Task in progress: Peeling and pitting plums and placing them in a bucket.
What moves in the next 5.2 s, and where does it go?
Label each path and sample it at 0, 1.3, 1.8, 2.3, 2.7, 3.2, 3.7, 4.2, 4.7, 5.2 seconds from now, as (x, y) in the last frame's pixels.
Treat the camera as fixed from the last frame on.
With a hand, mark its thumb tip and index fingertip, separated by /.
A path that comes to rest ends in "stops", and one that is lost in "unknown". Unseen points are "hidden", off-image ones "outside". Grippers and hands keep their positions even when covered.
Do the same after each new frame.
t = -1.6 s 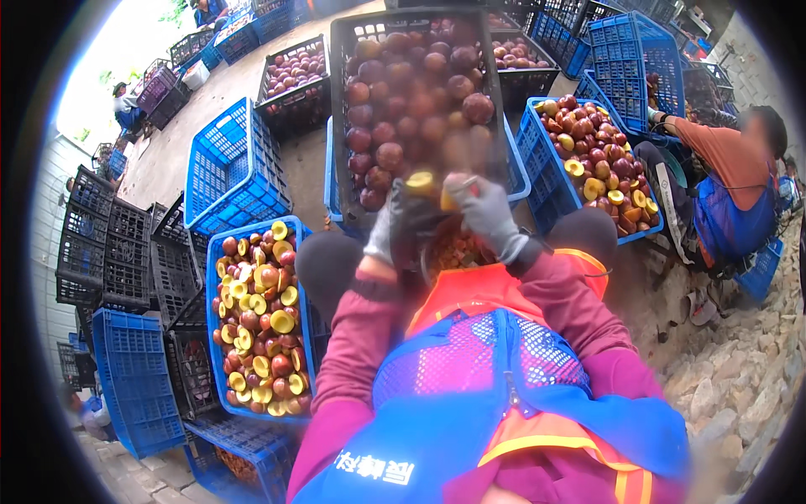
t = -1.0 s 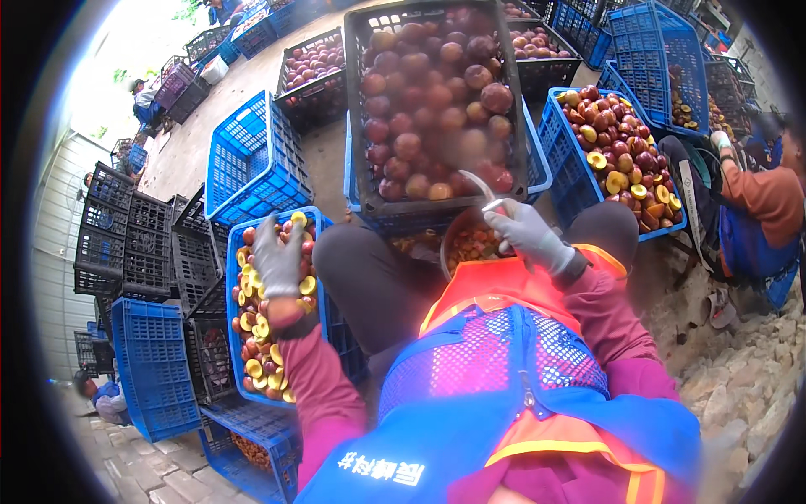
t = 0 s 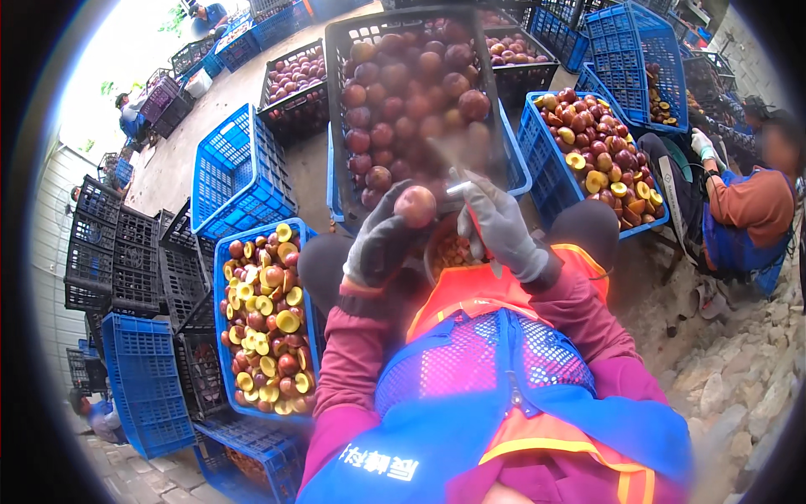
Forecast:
curved knife with red handle: (461, 190) (442, 212) (466, 220) (435, 226) (430, 232) (429, 230) (471, 221) (451, 215) (444, 230) (472, 153)
red-yellow plum: (416, 205) (428, 228) (366, 215) (404, 213) (407, 212) (408, 213) (389, 210) (434, 232) (437, 253) (310, 246)
left hand: (403, 208)/(419, 185) (443, 240)/(415, 210) (395, 217)/(381, 197) (396, 217)/(407, 198) (395, 211)/(411, 202) (397, 209)/(411, 210) (370, 203)/(404, 207) (409, 222)/(433, 226) (445, 250)/(452, 245) (303, 249)/(297, 239)
right hand: (470, 197)/(453, 183) (447, 231)/(454, 212) (468, 225)/(471, 211) (440, 246)/(444, 238) (434, 249)/(442, 245) (436, 250)/(443, 238) (462, 228)/(463, 208) (427, 233)/(434, 227) (434, 237)/(440, 235) (462, 157)/(462, 168)

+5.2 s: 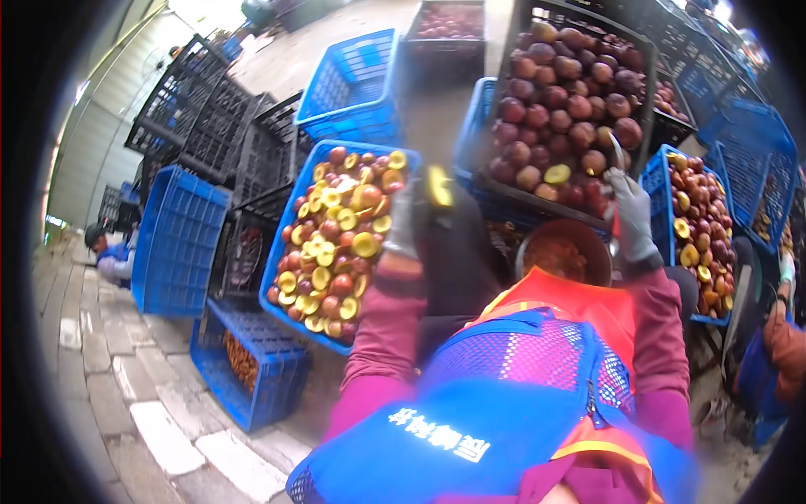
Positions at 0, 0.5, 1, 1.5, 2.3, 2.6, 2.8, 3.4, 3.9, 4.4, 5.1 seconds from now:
curved knife with red handle: (618, 176) (583, 212) (600, 233) (596, 241) (590, 239) (605, 234) (631, 216) (598, 198) (598, 209) (591, 223) (584, 227)
purple-red plum: hidden hidden hidden hidden hidden (527, 151) (568, 153) (582, 204) (586, 215) (577, 231) (573, 199)
left hand: (432, 186)/(427, 174) (377, 213)/(341, 198) (333, 173)/(310, 170) (356, 150)/(340, 146) (515, 152)/(518, 130) (535, 159)/(537, 142) (564, 145)/(573, 141) (573, 185)/(590, 192) (577, 196)/(590, 209) (585, 229)/(586, 232) (560, 193)/(577, 190)
right hand: (609, 175)/(603, 184) (584, 215)/(572, 223) (599, 233)/(587, 241) (593, 244)/(582, 252) (589, 247)/(579, 250) (609, 244)/(596, 237) (632, 224)/(621, 208) (597, 217)/(603, 195) (598, 222)/(604, 201) (589, 233)/(588, 226) (583, 249)/(588, 231)

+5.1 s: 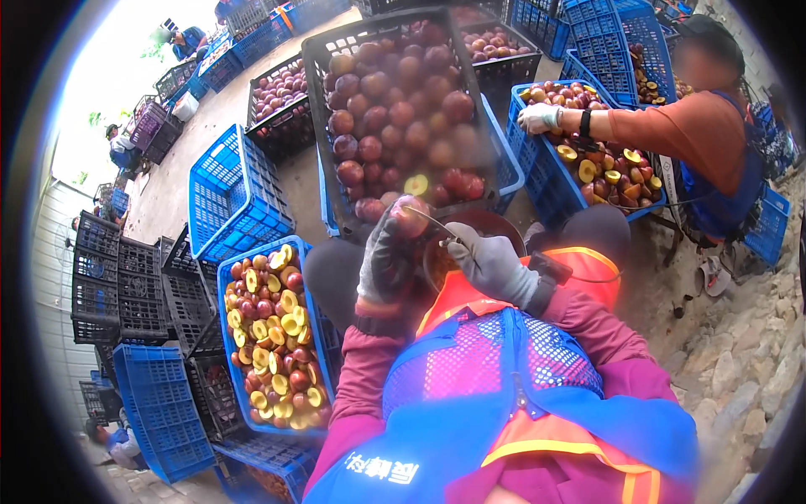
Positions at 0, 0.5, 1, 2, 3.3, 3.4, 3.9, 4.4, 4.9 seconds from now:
curved knife with red handle: (443, 229) (434, 243) (433, 252) (463, 231) (478, 148) (477, 145) (459, 217) (440, 206) (436, 222)
purple-red plum: (409, 217) (410, 222) (409, 235) (446, 247) (254, 283) (247, 289) hidden hidden hidden
dark purple-red plum: (369, 209) (369, 209) (369, 209) (369, 209) (369, 209) (369, 209) (387, 200) (410, 236) (421, 245)
left hand: (392, 220)/(411, 205) (403, 219)/(419, 216) (392, 230)/(417, 233) (430, 240)/(441, 245) (273, 273)/(261, 266) (265, 275)/(245, 272) (396, 191)/(393, 190) (389, 225)/(420, 217) (404, 241)/(431, 239)
right hand: (453, 249)/(450, 230) (443, 257)/(450, 249) (438, 266)/(445, 242) (442, 248)/(444, 244) (458, 158)/(466, 169) (458, 152)/(470, 160) (460, 223)/(452, 221) (448, 218)/(436, 195) (439, 237)/(438, 219)

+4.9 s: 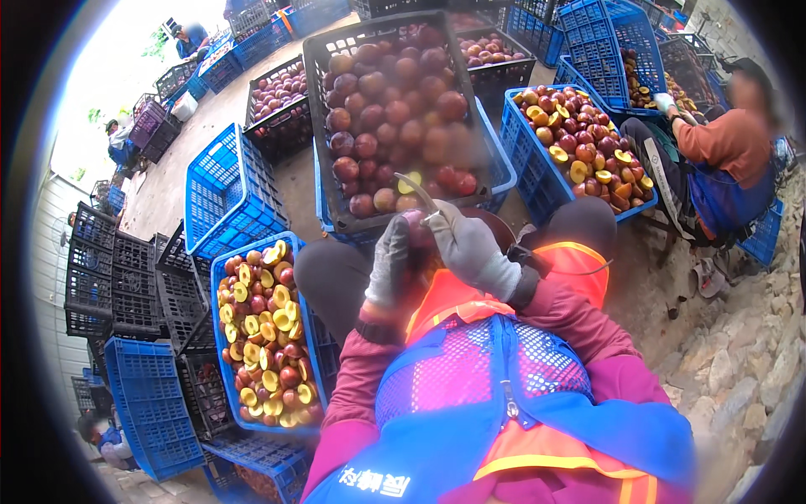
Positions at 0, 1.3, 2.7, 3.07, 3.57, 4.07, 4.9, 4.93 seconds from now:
curved knife with red handle: (429, 207) (443, 209) (435, 255) (445, 230) (433, 227) (447, 256) (464, 182) (463, 185)
dark purple-red plum: (414, 227) (390, 216) (412, 236) (385, 221) (421, 239) (434, 256) hidden hidden
left hand: (398, 223)/(424, 222) (391, 218)/(388, 196) (394, 228)/(411, 245) (375, 209)/(401, 206) (412, 233)/(422, 234) (449, 283)/(453, 268) (360, 206)/(342, 193) (373, 201)/(357, 190)
right hand: (432, 221)/(431, 205) (449, 225)/(445, 218) (438, 263)/(435, 227) (439, 237)/(432, 194) (416, 239)/(426, 238) (428, 257)/(436, 247) (455, 199)/(455, 202) (456, 202)/(456, 205)

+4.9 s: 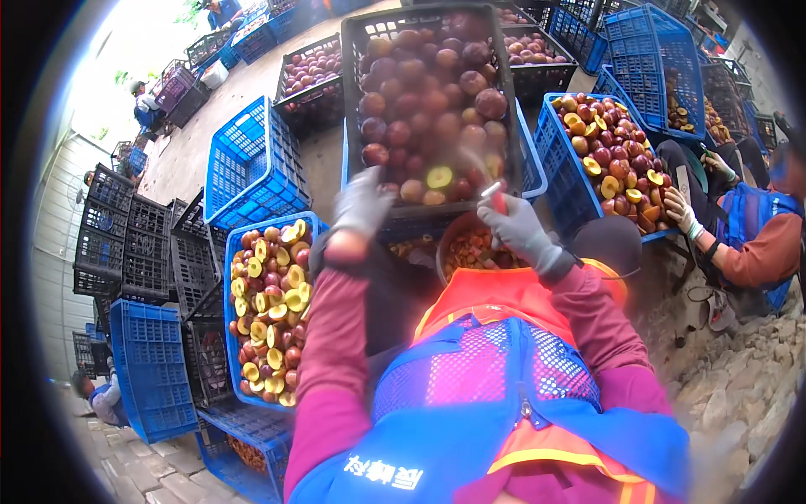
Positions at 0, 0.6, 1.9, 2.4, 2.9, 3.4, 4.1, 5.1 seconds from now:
curved knife with red handle: (491, 189) (512, 185) (460, 212) (481, 212) (459, 221) (458, 236) (459, 241) (485, 230)
pale red plum: (389, 193) (417, 169) (442, 226) (417, 208) (432, 198) (441, 210) (442, 216) (467, 239)
left hand: (397, 195)/(381, 182) (413, 170)/(412, 160) (450, 235)/(452, 212) (437, 214)/(409, 187) (428, 207)/(432, 186) (420, 205)/(439, 197) (424, 209)/(449, 213) (439, 224)/(466, 238)
right hand: (483, 206)/(482, 208) (510, 205)/(500, 199) (461, 225)/(466, 222) (482, 224)/(488, 204) (465, 243)/(471, 238) (459, 249)/(472, 249) (459, 257)/(467, 252) (457, 245)/(463, 236)

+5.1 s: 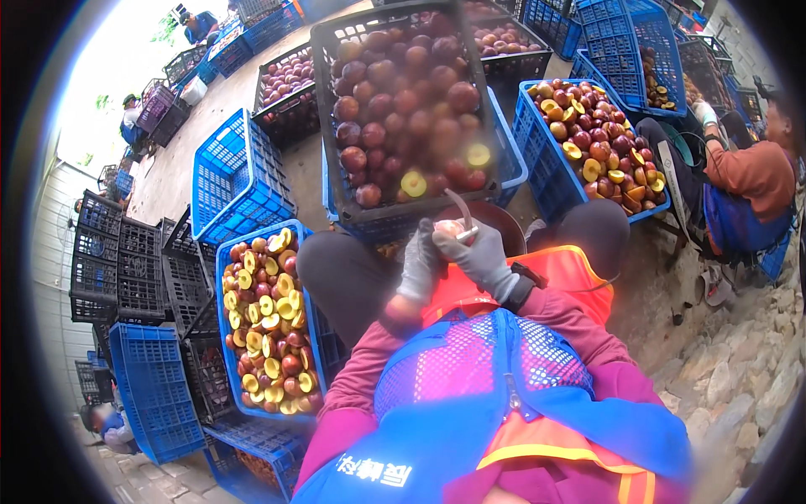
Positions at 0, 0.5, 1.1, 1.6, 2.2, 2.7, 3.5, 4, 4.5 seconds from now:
curved knife with red handle: (466, 223) (457, 261) (451, 203) (486, 220) (497, 231) (497, 182) (455, 185) (439, 205) (445, 213)
pale red plum: (447, 233) (439, 258) (431, 205) (240, 302) hidden hidden hidden hidden hidden
red plum: (368, 195) (368, 195) (368, 195) (368, 195) (381, 182) (397, 166) (426, 211) (418, 224) (423, 232)
left hand: (419, 220)/(448, 232) (458, 282)/(459, 264) (376, 195)/(398, 192) (254, 286)/(238, 285) (383, 189)/(376, 180) (396, 167)/(401, 155) (401, 212)/(429, 196) (395, 222)/(428, 207) (409, 231)/(435, 217)
right hand: (438, 239)/(445, 230) (430, 259)/(441, 246) (429, 212)/(433, 217) (473, 237)/(481, 244) (494, 234)/(488, 243) (509, 186)/(490, 178) (462, 197)/(449, 180) (446, 216)/(434, 199) (444, 219)/(438, 233)

